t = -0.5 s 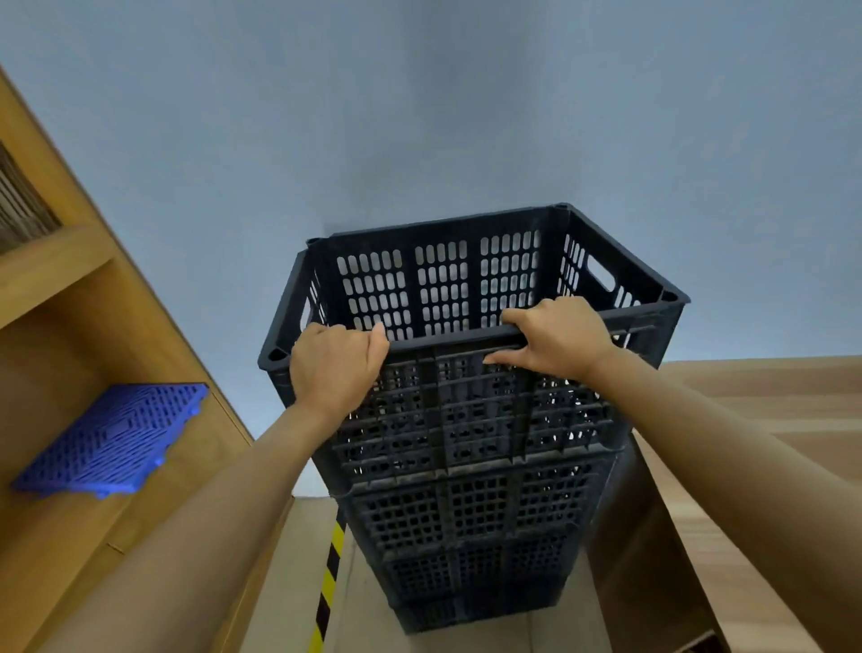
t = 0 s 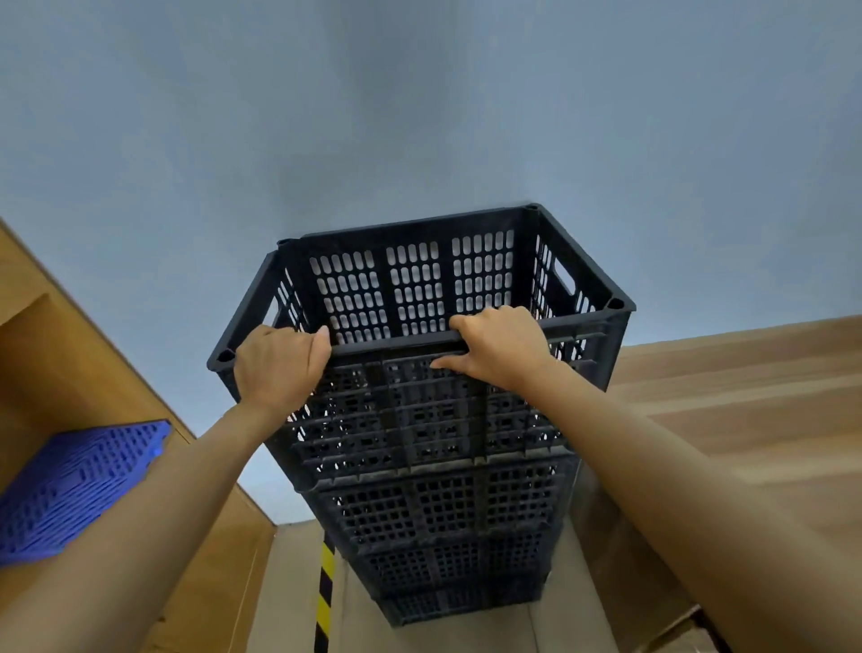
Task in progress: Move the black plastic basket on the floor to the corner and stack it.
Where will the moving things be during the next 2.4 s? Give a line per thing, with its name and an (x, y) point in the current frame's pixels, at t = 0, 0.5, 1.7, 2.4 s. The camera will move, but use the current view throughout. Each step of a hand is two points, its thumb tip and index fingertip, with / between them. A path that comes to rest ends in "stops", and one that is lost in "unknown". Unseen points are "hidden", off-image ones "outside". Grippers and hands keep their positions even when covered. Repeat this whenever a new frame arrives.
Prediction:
black plastic basket: (422, 345) (396, 350) (415, 349) (437, 390)
left hand: (319, 324)/(299, 373) (294, 321)/(277, 366) (343, 348)/(346, 345) (347, 392)/(327, 429)
right hand: (431, 360)/(465, 331) (398, 364)/(436, 335) (451, 345)/(473, 325) (478, 396)/(509, 391)

